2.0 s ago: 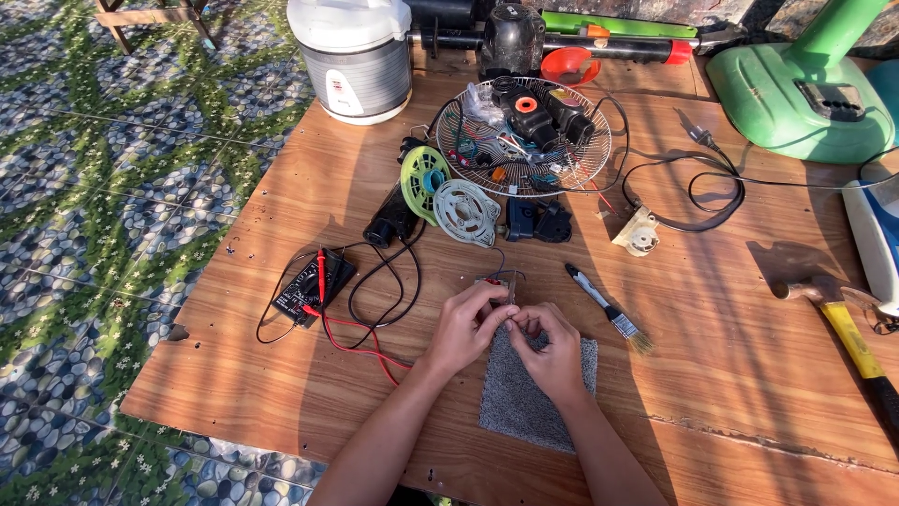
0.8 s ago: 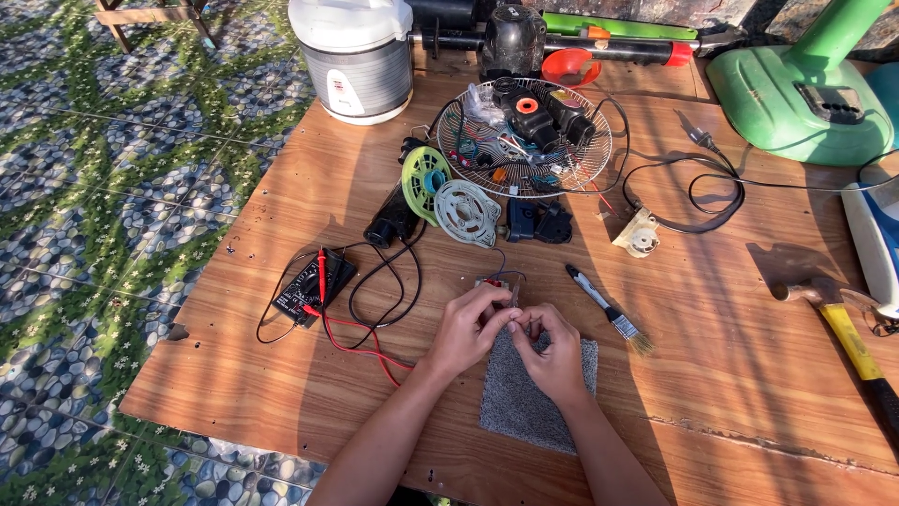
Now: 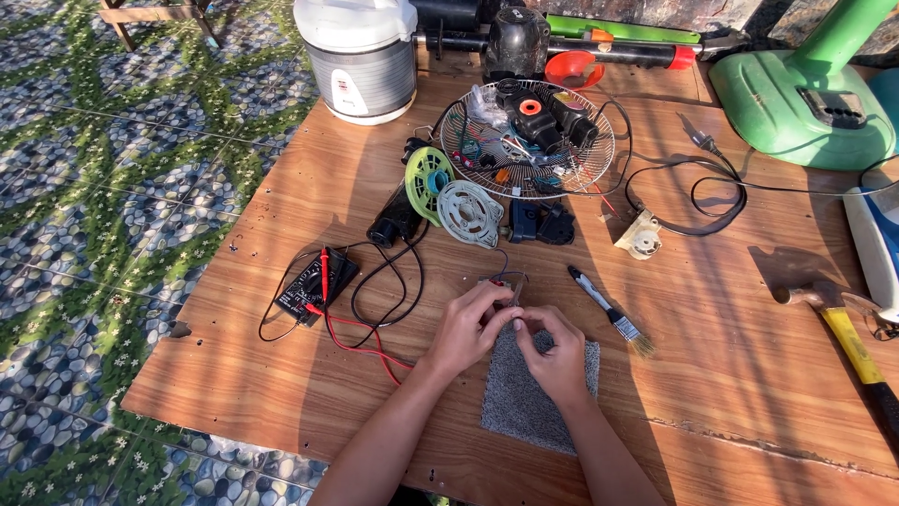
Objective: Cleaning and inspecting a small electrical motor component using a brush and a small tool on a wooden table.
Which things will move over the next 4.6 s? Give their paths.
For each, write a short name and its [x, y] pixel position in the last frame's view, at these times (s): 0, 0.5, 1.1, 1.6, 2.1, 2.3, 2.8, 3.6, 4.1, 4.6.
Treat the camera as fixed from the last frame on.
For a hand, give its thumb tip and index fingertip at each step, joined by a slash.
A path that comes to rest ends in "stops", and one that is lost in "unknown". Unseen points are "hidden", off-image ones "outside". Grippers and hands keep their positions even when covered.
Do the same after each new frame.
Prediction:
right hand: [518, 319]/[517, 316] [522, 320]/[518, 324] [524, 324]/[524, 333] [528, 324]/[525, 329] [531, 322]/[526, 325] [534, 321]/[524, 320] [521, 318]/[517, 322] [528, 324]/[522, 328] [531, 325]/[527, 329] [532, 322]/[530, 332]

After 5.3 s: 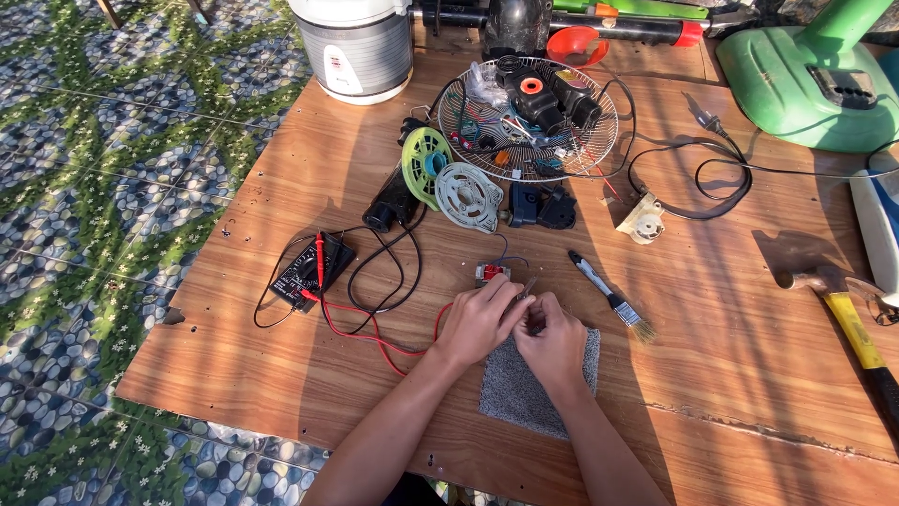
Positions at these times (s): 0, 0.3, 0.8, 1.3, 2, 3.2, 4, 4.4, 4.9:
right hand: [530, 306]/[529, 322] [530, 305]/[530, 321] [533, 306]/[532, 315] [535, 302]/[532, 308] [528, 305]/[526, 311] [519, 314]/[515, 311] [515, 315]/[511, 315] [522, 319]/[520, 320] [519, 322]/[529, 328]

